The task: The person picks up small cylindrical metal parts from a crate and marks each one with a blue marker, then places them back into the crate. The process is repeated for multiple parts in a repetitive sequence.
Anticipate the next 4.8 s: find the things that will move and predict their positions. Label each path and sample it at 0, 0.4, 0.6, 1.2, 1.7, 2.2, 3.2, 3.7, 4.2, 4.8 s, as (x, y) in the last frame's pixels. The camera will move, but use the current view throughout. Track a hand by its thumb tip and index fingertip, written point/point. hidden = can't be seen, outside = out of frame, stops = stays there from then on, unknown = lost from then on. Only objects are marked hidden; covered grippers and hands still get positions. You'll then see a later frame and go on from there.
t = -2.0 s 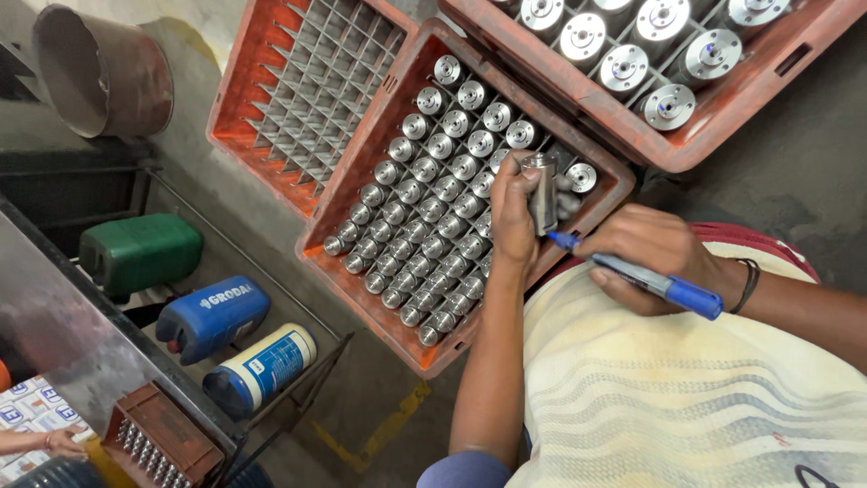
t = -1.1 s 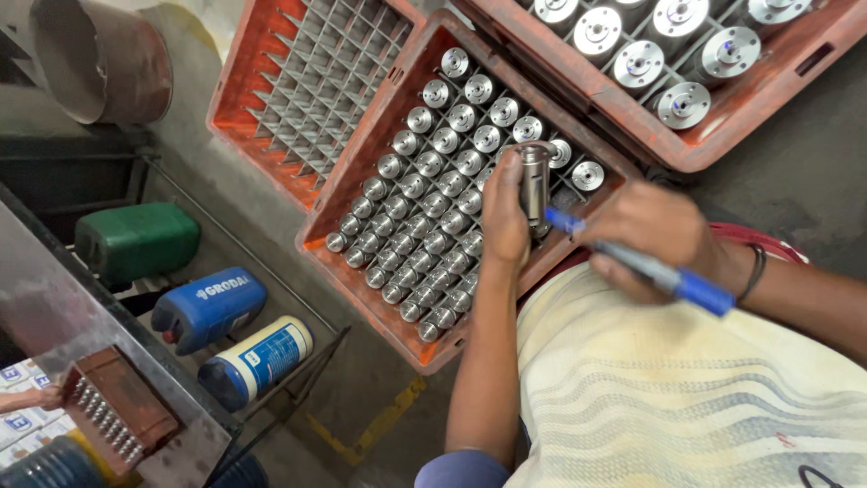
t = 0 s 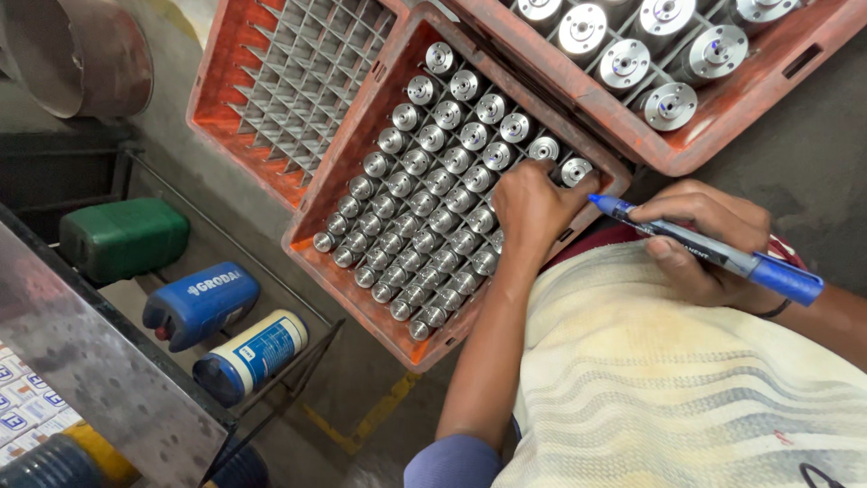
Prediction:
blue marker: (706, 249) (642, 266) (630, 276) (704, 251) (666, 250) (619, 250) (614, 268) (623, 259) (638, 243) (610, 231)
steel cylinder part: (577, 174) (527, 182) (536, 181) (557, 200) (579, 177) stops
steel cylinder part: (496, 156) (496, 156) (496, 156) (496, 156) (465, 168) (515, 190) hidden hidden hidden hidden
steel cylinder part: (515, 127) (515, 127) (515, 127) (515, 127) (515, 127) (515, 127) (485, 158) (515, 187) (517, 130) (517, 130)
steel cylinder part: (474, 136) (474, 136) (474, 136) (474, 136) (474, 136) (474, 136) (474, 136) (474, 136) (474, 136) (510, 178)
left hand: (598, 183)/(555, 181) (490, 149)/(537, 140) (505, 157)/(546, 151) (567, 198)/(551, 177) (471, 168)/(457, 144) (501, 166)/(509, 155) (469, 152)/(488, 124) (515, 165)/(510, 151) (501, 152)/(462, 140) (476, 150)/(513, 148)
right hand: (652, 234)/(646, 214) (597, 250)/(587, 233) (595, 255)/(583, 240) (649, 237)/(641, 218) (613, 244)/(603, 225) (579, 251)/(566, 234) (576, 252)/(567, 233) (585, 246)/(574, 227) (593, 239)/(584, 216) (564, 244)/(555, 225)

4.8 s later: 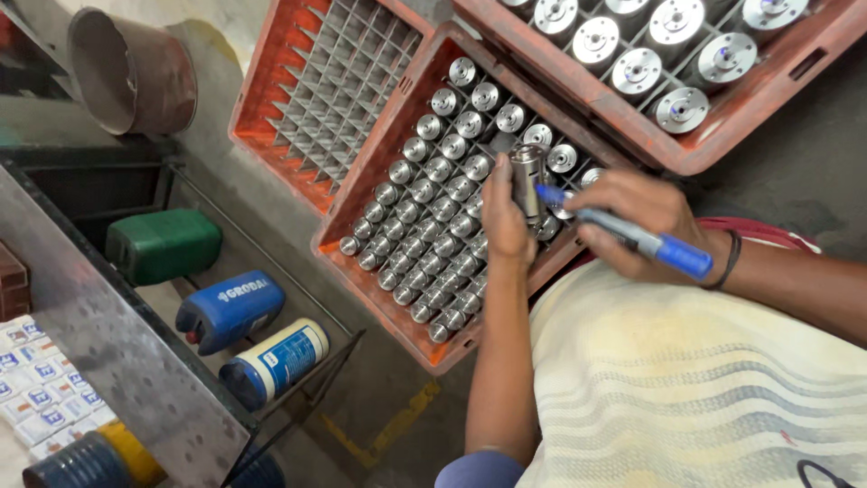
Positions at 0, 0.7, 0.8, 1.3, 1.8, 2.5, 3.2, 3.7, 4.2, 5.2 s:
blue marker: (625, 230) (638, 236) (636, 238) (635, 232) (642, 231) (629, 235) (625, 227) (596, 246) (604, 227) (597, 247)
steel cylinder part: (528, 183) (491, 153) (488, 143) (479, 139) stops
steel cylinder part: (511, 118) (511, 118) (511, 118) (511, 118) (469, 135) (523, 186) (509, 117) stops
steel cylinder part: (469, 125) (469, 125) (469, 125) (469, 125) (469, 125) (469, 125) (455, 133) (507, 177) (465, 144) (468, 124)
steel cylinder part: (485, 96) (485, 96) (485, 96) (485, 96) (485, 96) (485, 96) (485, 96) (485, 96) (485, 96) (512, 178)
left hand: (495, 156)/(532, 155) (507, 154)/(473, 138) (508, 144)/(473, 128) (458, 116)/(454, 118) (462, 133)/(459, 117) (517, 168)/(516, 153) (465, 129)/(439, 125) (478, 160)/(510, 151) (478, 141)/(453, 140) (490, 155)/(518, 150)
right hand: (579, 243)/(570, 224) (597, 233)/(584, 213) (596, 236)/(585, 213) (597, 230)/(584, 212) (595, 229)/(582, 211) (584, 236)/(573, 216) (585, 230)/(573, 209) (561, 238)/(550, 221) (566, 232)/(554, 212) (560, 238)/(549, 220)

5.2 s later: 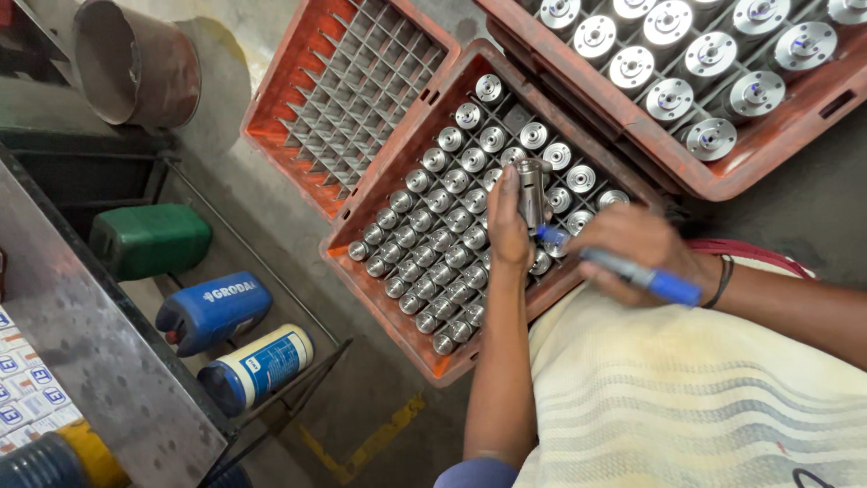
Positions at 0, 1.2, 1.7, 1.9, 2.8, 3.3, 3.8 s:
blue marker: (619, 266) (604, 274) (626, 244) (615, 258) (609, 247) (627, 239) (634, 233)
steel cylinder part: (493, 140) (493, 140) (493, 140) (493, 140) (493, 140) (493, 140) (468, 154)
steel cylinder part: (532, 194) (508, 113) (508, 113) (508, 113) (508, 113) (508, 113) hidden
steel cylinder part: (467, 115) (478, 172) (523, 196) (510, 183) (468, 113) stops
steel cylinder part: (488, 88) (488, 88) (488, 88) (488, 88) (506, 168) (527, 194) (491, 85)
left hand: (513, 170)/(539, 168) (451, 148)/(481, 139) (519, 172)/(515, 159) (503, 156)/(502, 153) (486, 142)/(515, 139) (519, 170)/(519, 160) (487, 141)/(448, 116)
right hand: (583, 254)/(574, 237) (573, 258)/(565, 243) (583, 249)/(574, 232) (583, 253)/(574, 235) (575, 240)/(567, 222) (585, 246)/(575, 225) (596, 237)/(585, 218)

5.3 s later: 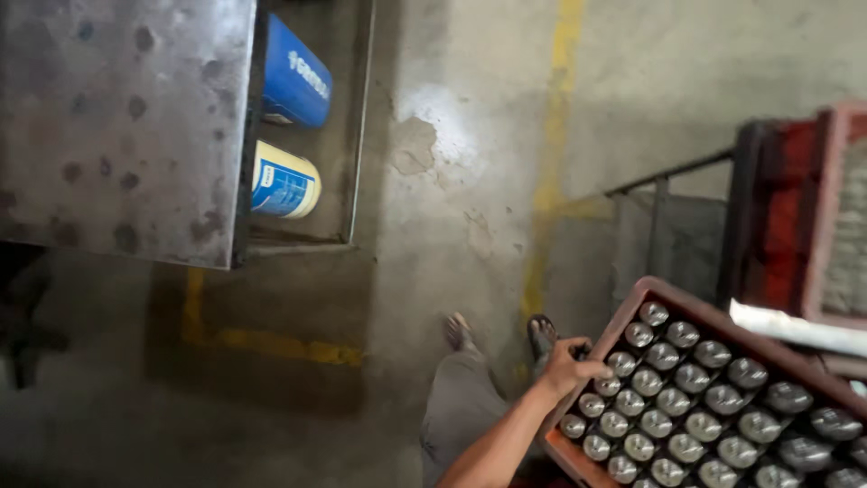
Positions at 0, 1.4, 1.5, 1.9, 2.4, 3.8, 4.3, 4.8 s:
blue marker: hidden (363, 329) (415, 444) outside outside outside outside outside
red crate of metal cylinders: (711, 413) (361, 171) stops
steel cylinder part: (581, 351) (108, 264) (160, 293) (537, 414) outside hidden hidden hidden
left hand: (618, 359)/(605, 333) (65, 232)/(91, 238) (167, 265)/(165, 268) (577, 410)/(562, 401) outside outside outside/(852, 407) outside
right hand: (754, 356)/(787, 337) (334, 314)/(360, 297) (392, 419)/(415, 413) outside outside outside outside outside

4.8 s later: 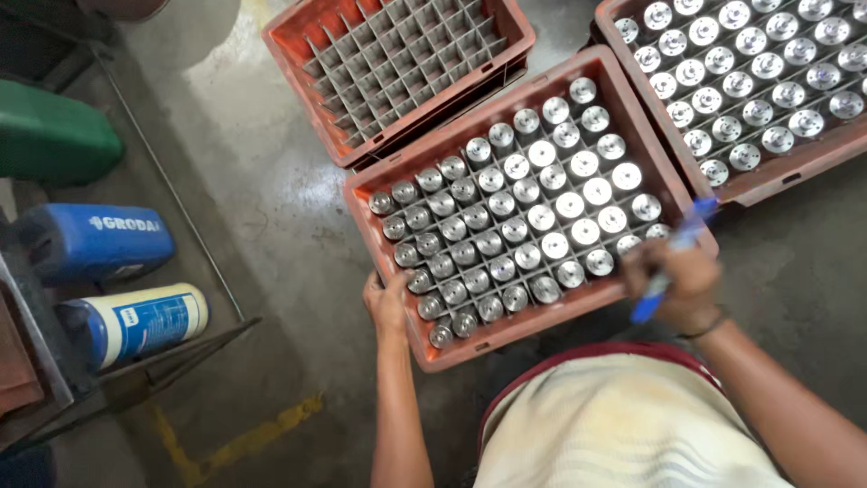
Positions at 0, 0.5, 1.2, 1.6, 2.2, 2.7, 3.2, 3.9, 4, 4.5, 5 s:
blue marker: (673, 260) (646, 236) (612, 292) (587, 325) (590, 314) (592, 327) (578, 347) (604, 300) (613, 299) (599, 320) (620, 300)
red crate of metal cylinders: (522, 214) (502, 184) (532, 194) stops
steel cylinder part: (440, 336) (369, 282) (423, 297) (469, 292) (431, 291) hidden hidden hidden hidden (450, 317) (450, 317)
steel cylinder part: hidden hidden hidden hidden hidden (431, 288) (476, 291) (453, 288) (450, 288) (433, 287) (433, 287)
steel cylinder part: hidden hidden hidden hidden hidden hidden hidden (456, 271) (457, 270) (487, 276) (467, 267)
left hand: (409, 267)/(398, 253) (378, 263)/(360, 266) (401, 289)/(414, 268) (437, 272)/(462, 261) (438, 304)/(413, 287) (398, 292)/(426, 264) (464, 270)/(457, 260) (479, 266)/(448, 255) (476, 270)/(452, 249) (471, 255)/(473, 244) (484, 271)/(459, 251)
right hand: (633, 252)/(647, 253) (618, 247)/(618, 236) (565, 282)/(552, 270) (541, 332)/(527, 315) (555, 314)/(540, 291) (553, 326)/(539, 306) (544, 340)/(533, 323) (566, 301)/(555, 278) (565, 301)/(556, 278) (560, 325)/(548, 309) (582, 299)/(571, 276)

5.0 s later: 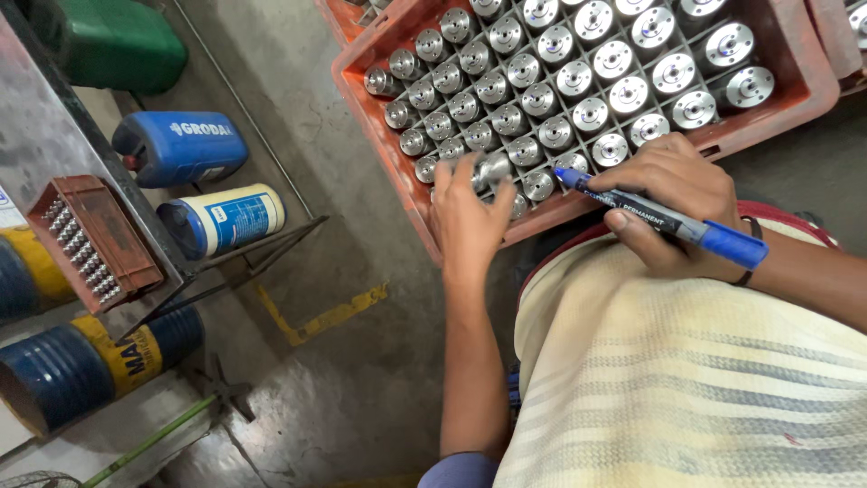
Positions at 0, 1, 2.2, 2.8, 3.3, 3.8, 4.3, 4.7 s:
blue marker: (661, 217) (656, 234) (667, 244) (729, 207) (728, 222) (687, 237) (767, 198) (771, 201)
steel cylinder part: hidden hidden (560, 157) (533, 137) hidden hidden hidden hidden
steel cylinder part: hidden hidden hidden hidden (556, 110) (583, 144) (576, 126) (609, 94)
left hand: (509, 177)/(483, 153) (540, 147)/(534, 130) (560, 133)/(554, 120) (561, 131)/(525, 117) (575, 120)/(563, 77) (581, 112)/(589, 105) (583, 142)/(565, 105) (614, 102)/(579, 82)
right hand: (612, 215)/(601, 186) (600, 234)/(590, 217) (626, 230)/(617, 205) (676, 198)/(673, 165) (670, 208)/(664, 185) (648, 225)/(642, 200) (714, 185)/(711, 149) (721, 187)/(721, 151)

